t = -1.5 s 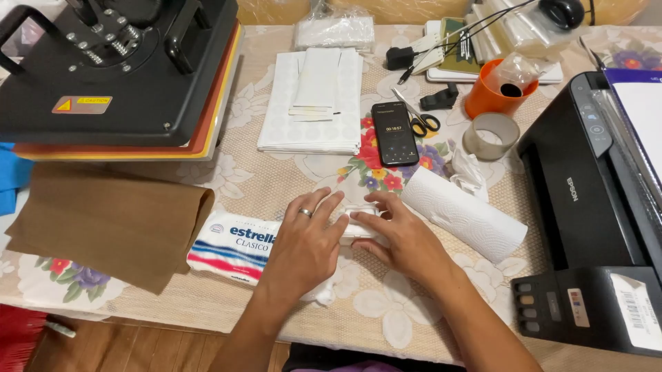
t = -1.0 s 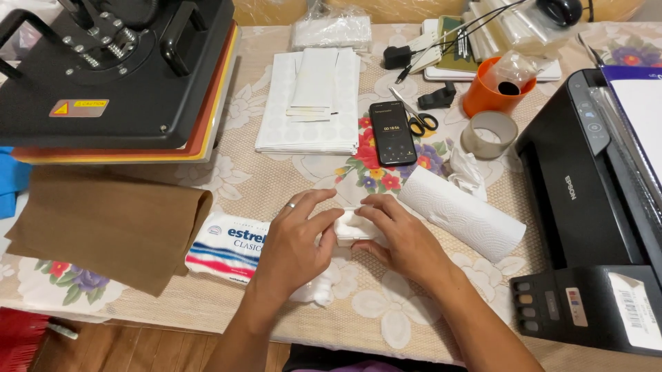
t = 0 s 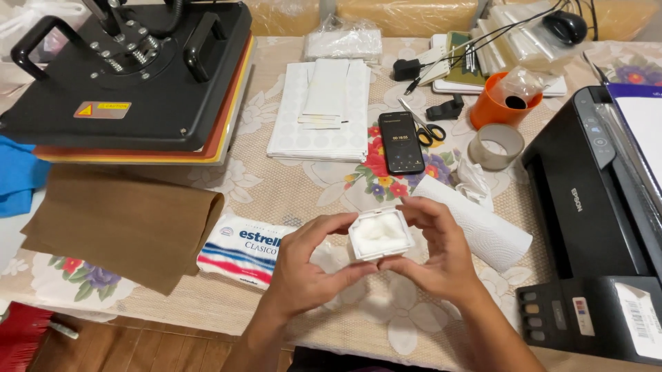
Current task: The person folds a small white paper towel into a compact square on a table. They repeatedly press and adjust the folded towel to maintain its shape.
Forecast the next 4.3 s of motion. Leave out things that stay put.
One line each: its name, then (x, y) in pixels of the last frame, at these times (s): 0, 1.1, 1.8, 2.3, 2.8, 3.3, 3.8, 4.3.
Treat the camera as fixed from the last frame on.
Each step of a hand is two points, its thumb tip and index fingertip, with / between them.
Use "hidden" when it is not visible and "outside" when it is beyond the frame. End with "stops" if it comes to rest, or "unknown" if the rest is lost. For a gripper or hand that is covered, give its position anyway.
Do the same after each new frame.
small white plastic container stuffed with cotton: (380, 235) (418, 283) (414, 272) (414, 264) (413, 264) (415, 268) (420, 276) (425, 282)
left hand: (375, 272)/(357, 217) (394, 298)/(411, 242) (396, 300)/(391, 242) (400, 302)/(379, 233) (399, 301)/(374, 231) (400, 305)/(380, 234) (406, 310)/(385, 241) (407, 315)/(387, 242)
right hand: (383, 265)/(405, 200) (397, 314)/(396, 286) (409, 306)/(449, 276) (423, 299)/(417, 283) (421, 303)/(473, 240) (424, 315)/(447, 286) (429, 322)/(459, 300) (429, 326)/(469, 280)

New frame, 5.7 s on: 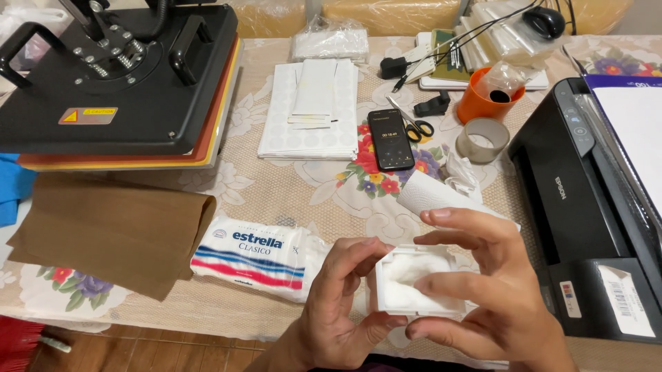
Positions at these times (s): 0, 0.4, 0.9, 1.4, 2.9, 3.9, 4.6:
small white plastic container stuffed with cotton: (416, 281) (413, 284) (411, 294) (412, 287) (407, 297) (419, 304) (412, 308)
left hand: (396, 316)/(376, 244) (400, 327)/(407, 291) (413, 341)/(393, 319) (406, 334)/(399, 303) (413, 350)/(388, 290) (414, 344)/(401, 304) (411, 346)/(405, 303)
right hand: (417, 334)/(421, 290) (411, 346)/(425, 306) (405, 339)/(440, 321) (402, 331)/(415, 305) (406, 349)/(425, 319) (409, 337)/(444, 308) (402, 349)/(422, 317)

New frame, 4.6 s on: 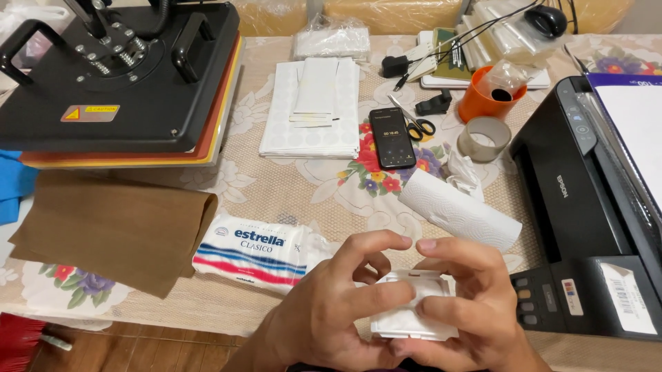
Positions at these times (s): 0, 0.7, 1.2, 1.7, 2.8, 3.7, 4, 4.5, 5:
small white plastic container stuffed with cotton: (414, 304) (408, 289) (402, 285) (402, 283) (402, 284) (400, 277) (401, 278) (407, 279) (409, 276)
left hand: (413, 341)/(407, 299) (410, 321)/(396, 304) (401, 321)/(385, 300) (394, 319)/(374, 300) (407, 333)/(394, 234) (410, 311)/(386, 253) (408, 304)/(389, 253) (388, 268)/(392, 249) (392, 272)/(389, 250)
right hand: (404, 345)/(424, 313) (397, 329)/(413, 303) (387, 318)/(408, 295) (387, 312)/(413, 297) (397, 323)/(406, 292) (399, 337)/(413, 265) (406, 352)/(406, 262) (424, 264)/(426, 258) (417, 258)/(431, 254)

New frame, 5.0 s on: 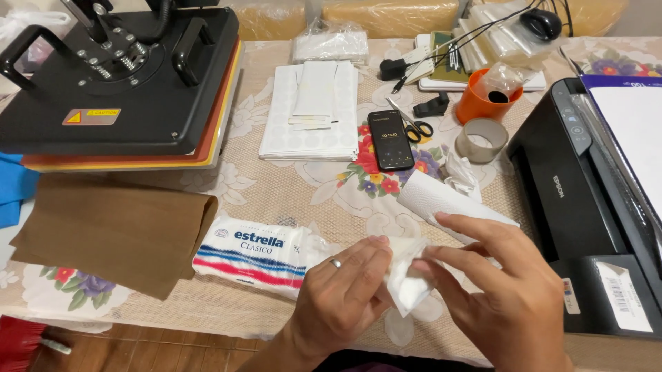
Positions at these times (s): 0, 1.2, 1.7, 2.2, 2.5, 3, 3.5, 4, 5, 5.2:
left hand: (391, 271)/(388, 250) (408, 290)/(397, 259) (407, 312)/(383, 256) (402, 293)/(392, 262) (410, 312)/(389, 257) (411, 300)/(392, 252) (408, 290)/(392, 250) (405, 275)/(392, 245) (408, 279)/(391, 244) (412, 290)/(388, 240)
right hand: (415, 257)/(429, 253) (423, 291)/(409, 275) (451, 319)/(410, 282) (391, 326)/(390, 291) (399, 314)/(397, 296) (399, 317)/(421, 292) (410, 311)/(415, 296) (408, 297)/(410, 290) (423, 300)/(398, 300) (403, 292)/(409, 276)

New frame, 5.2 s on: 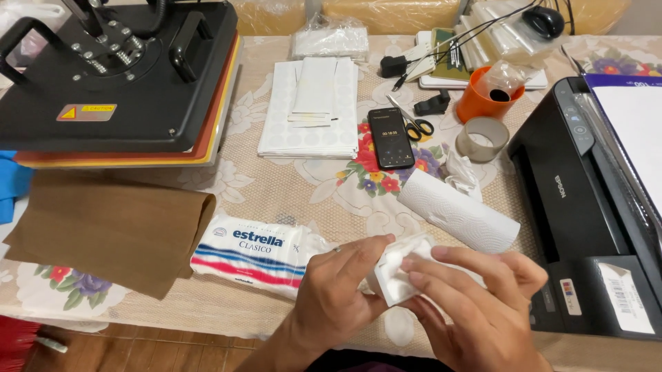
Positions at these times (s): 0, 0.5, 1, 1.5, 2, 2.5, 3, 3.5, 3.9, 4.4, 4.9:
small white plastic container stuffed with cotton: (403, 270) (410, 273) (414, 277) (415, 278) (418, 282) (413, 277) (413, 282) (413, 279) (411, 277) (417, 272) (418, 268)
left hand: (414, 291)/(390, 240) (416, 294)/(392, 242) (414, 292)/(394, 245) (420, 296)/(397, 246) (420, 293)/(401, 249) (412, 283)/(400, 251) (395, 276)/(403, 249) (422, 305)/(402, 249) (416, 283)/(400, 246) (384, 263)/(405, 249) (395, 257)/(407, 244)
right hand: (405, 292)/(412, 276) (423, 294)/(434, 287) (429, 301)/(439, 288) (408, 322)/(441, 288) (395, 327)/(409, 275) (395, 318)/(406, 285) (388, 320)/(415, 301) (393, 312)/(414, 292) (394, 327)/(411, 293) (425, 295)/(421, 291) (423, 292)/(421, 297)

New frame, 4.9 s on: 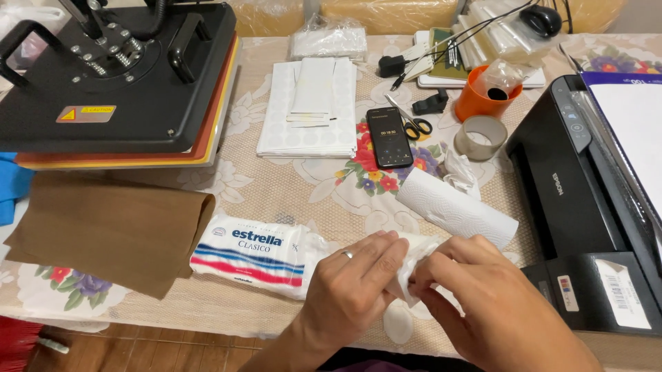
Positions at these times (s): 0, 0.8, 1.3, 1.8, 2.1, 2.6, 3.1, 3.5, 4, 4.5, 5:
small white plastic container stuffed with cotton: (416, 266) (413, 270) (414, 270) (422, 274) (414, 268) (403, 254) (400, 255) stops
left hand: (392, 255)/(405, 242) (419, 292)/(393, 241) (416, 275)/(392, 244) (404, 267)/(410, 250) (390, 258)/(401, 243) (392, 260)/(409, 248) (390, 249)/(392, 247) (394, 258)/(394, 247) (389, 253)/(392, 239) (390, 249)/(392, 237) (388, 251)/(389, 243)
right hand: (421, 290)/(419, 295) (416, 314)/(441, 251) (423, 318)/(443, 257) (429, 272)/(425, 243) (425, 258)/(418, 241) (404, 254)/(413, 247) (404, 255)/(405, 241) (404, 261)/(408, 240) (414, 250)/(410, 231) (400, 277)/(412, 270) (398, 276)/(403, 268)

